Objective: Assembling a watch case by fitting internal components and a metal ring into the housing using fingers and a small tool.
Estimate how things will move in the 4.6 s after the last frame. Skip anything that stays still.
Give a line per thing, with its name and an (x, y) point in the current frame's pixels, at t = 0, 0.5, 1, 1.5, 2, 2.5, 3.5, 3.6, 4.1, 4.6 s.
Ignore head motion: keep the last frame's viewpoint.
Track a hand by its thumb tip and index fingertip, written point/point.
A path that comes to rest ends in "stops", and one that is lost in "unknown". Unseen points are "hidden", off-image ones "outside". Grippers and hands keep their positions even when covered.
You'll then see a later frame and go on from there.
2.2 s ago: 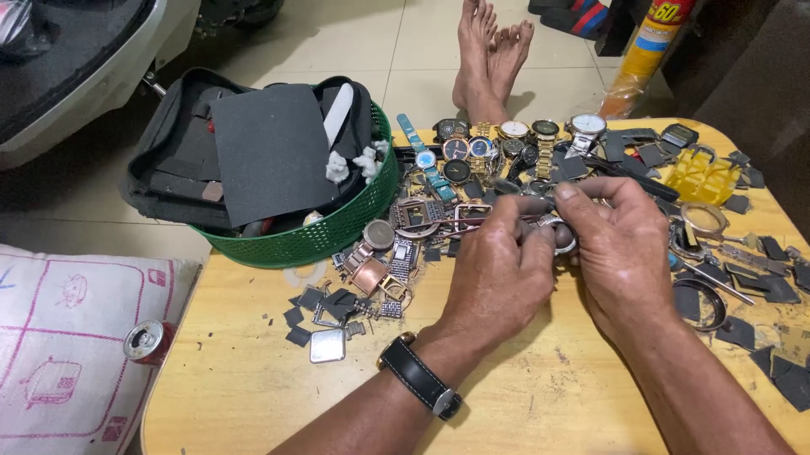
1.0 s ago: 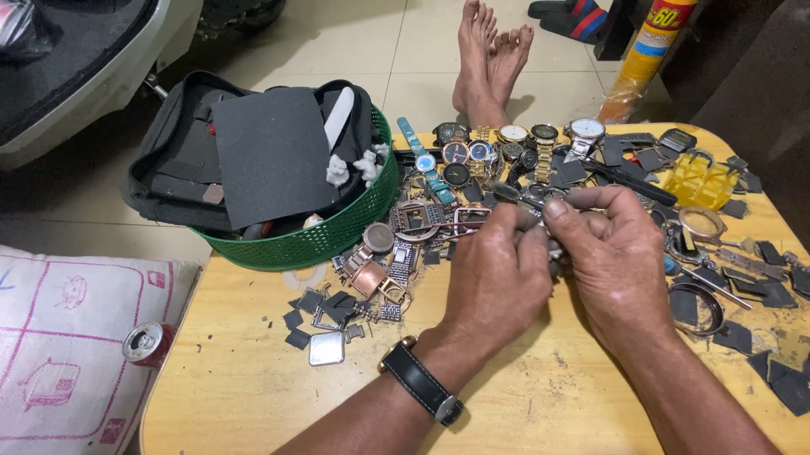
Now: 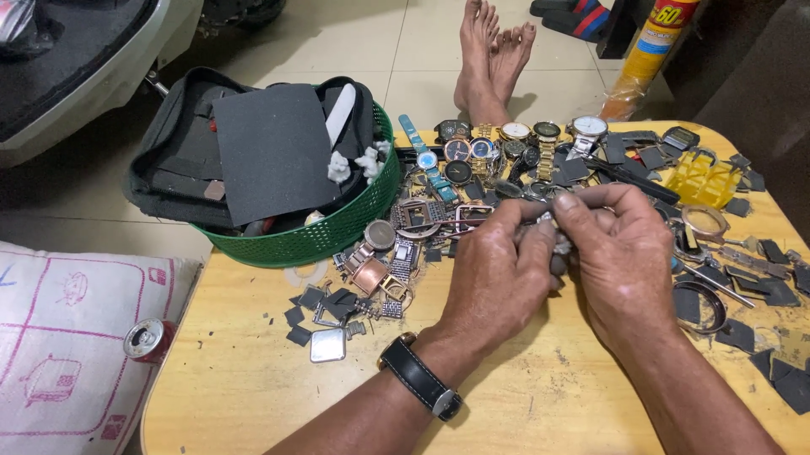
left hand: (549, 233)/(552, 219) (544, 234)/(536, 223) (544, 230)/(545, 229) (541, 233)/(534, 221) (553, 239)/(551, 233) (541, 230)/(542, 224) (543, 228)/(547, 232) (546, 231)/(549, 231) (537, 230)/(541, 221) (545, 228)/(549, 216)

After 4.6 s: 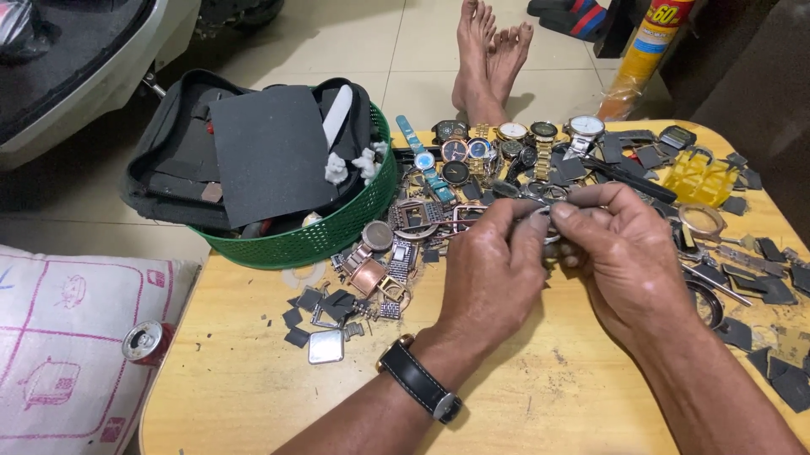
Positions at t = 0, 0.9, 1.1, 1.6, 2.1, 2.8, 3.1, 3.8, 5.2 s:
left hand: (541, 225)/(546, 214) (537, 232)/(539, 224) (531, 228)/(536, 224) (529, 226)/(534, 222) (523, 223)/(530, 213) (536, 228)/(541, 217) (533, 226)/(539, 213) (539, 234)/(533, 197) (542, 235)/(543, 214)
right hand: (567, 215)/(571, 194) (567, 208)/(564, 199) (562, 215)/(563, 200) (561, 212)/(561, 199) (559, 227)/(556, 206) (564, 207)/(566, 204) (564, 208)/(564, 200) (570, 213)/(567, 193) (576, 215)/(575, 202)

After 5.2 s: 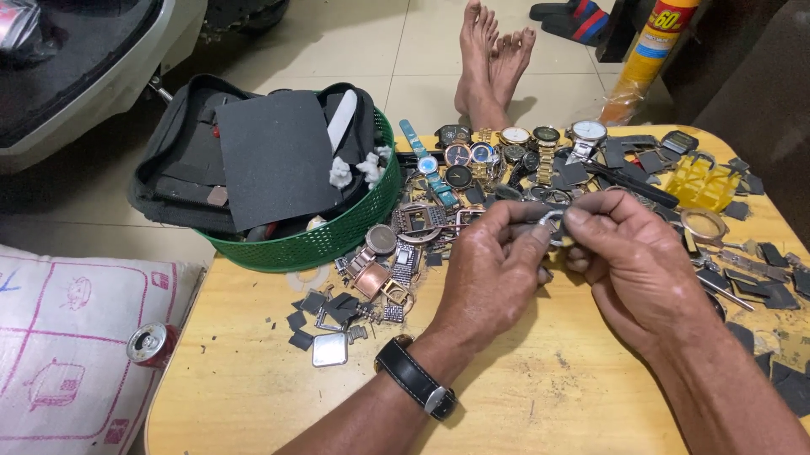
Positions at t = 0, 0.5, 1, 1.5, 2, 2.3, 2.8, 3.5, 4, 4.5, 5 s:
left hand: (545, 239)/(547, 218) (549, 239)/(552, 221) (550, 240)/(551, 220) (543, 236)/(542, 217) (542, 235)/(544, 220) (538, 236)/(541, 218) (533, 229)/(532, 207) (541, 234)/(545, 215) (546, 241)/(548, 224) (532, 238)/(537, 221) (544, 239)/(549, 226)
right hand: (580, 219)/(579, 206) (582, 208)/(581, 200) (584, 207)/(582, 196) (572, 223)/(575, 192) (583, 211)/(581, 196) (576, 218)/(582, 194) (576, 218)/(588, 187) (579, 214)/(575, 202) (577, 213)/(580, 189) (566, 226)/(564, 208) (571, 209)/(565, 202)

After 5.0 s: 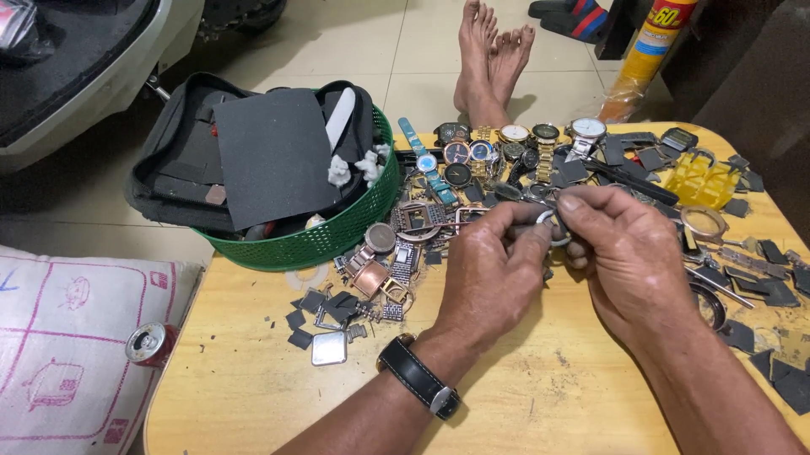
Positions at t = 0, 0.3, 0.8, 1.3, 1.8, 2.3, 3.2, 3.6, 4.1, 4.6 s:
round silver watch case: (553, 229) (547, 225) (559, 235) (564, 242) (542, 228) (536, 225) (547, 227) (552, 228) (549, 227) (549, 222)
left hand: (543, 237)/(548, 223) (537, 231)/(541, 218) (548, 242)/(555, 230) (559, 246)/(557, 233) (536, 230)/(533, 218) (528, 225)/(527, 210) (539, 228)/(538, 222) (539, 229)/(541, 220) (536, 229)/(537, 218) (540, 223)/(525, 195)
right hand: (570, 206)/(564, 199) (571, 214)/(576, 192) (573, 205)/(576, 190) (572, 208)/(572, 194) (568, 216)/(568, 194) (558, 224)/(558, 202) (563, 211)/(577, 196) (570, 200)/(585, 192) (567, 207)/(575, 194) (578, 214)/(576, 191)

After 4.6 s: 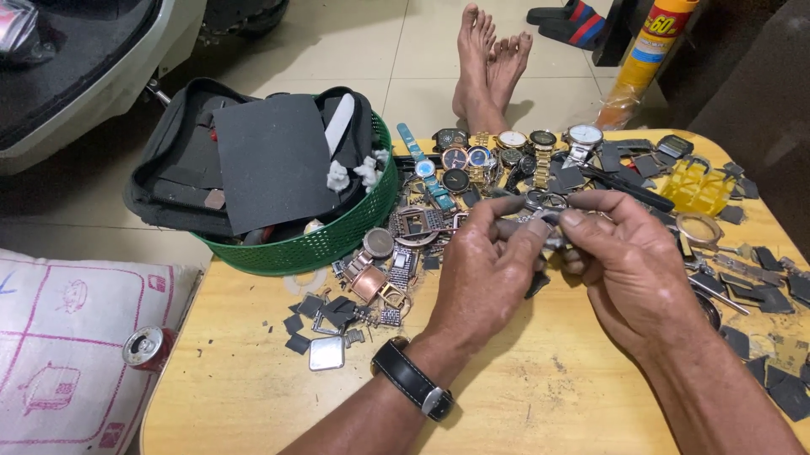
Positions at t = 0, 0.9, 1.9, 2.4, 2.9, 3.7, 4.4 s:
round silver watch case: (547, 227) (533, 230) (542, 244) (541, 236) (549, 237) stops
left hand: (538, 229)/(524, 201) (534, 250)/(526, 204) (530, 249)/(514, 207) (526, 243)/(535, 217) (536, 243)/(543, 220) (535, 240)/(543, 228) (540, 244)/(545, 231)
right hand: (576, 220)/(573, 197) (554, 218)/(560, 213) (557, 232)/(565, 202) (558, 223)/(562, 204) (566, 218)/(574, 200) stops

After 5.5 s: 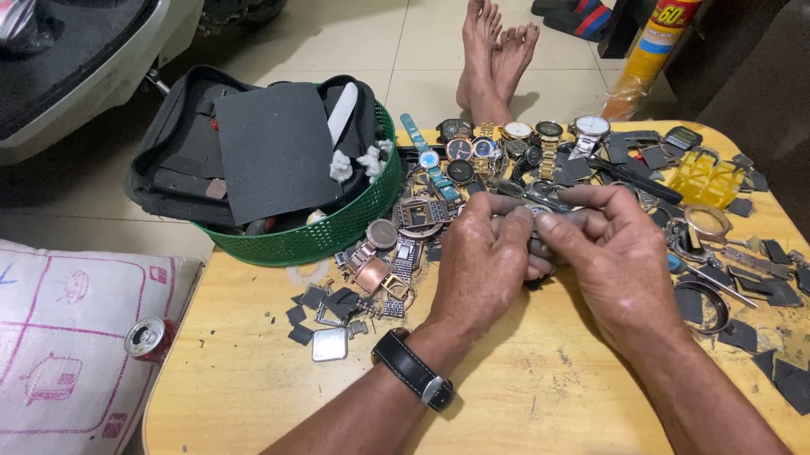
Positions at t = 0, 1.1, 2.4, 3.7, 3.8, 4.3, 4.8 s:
round silver watch case: (534, 225) (554, 233) (557, 229) (543, 226) (544, 226) (548, 231) (539, 225)
left hand: (526, 218)/(527, 214) (537, 216)/(547, 203) (538, 232)/(549, 224) (531, 225)/(538, 237) (532, 226)/(539, 239) (535, 226)/(541, 246) (522, 224)/(532, 235)
right hand: (553, 226)/(564, 195) (568, 211)/(572, 199) (565, 202)/(566, 222) (584, 209)/(588, 196) (583, 212)/(589, 198) (573, 218)/(571, 208) (582, 211)/(592, 193)

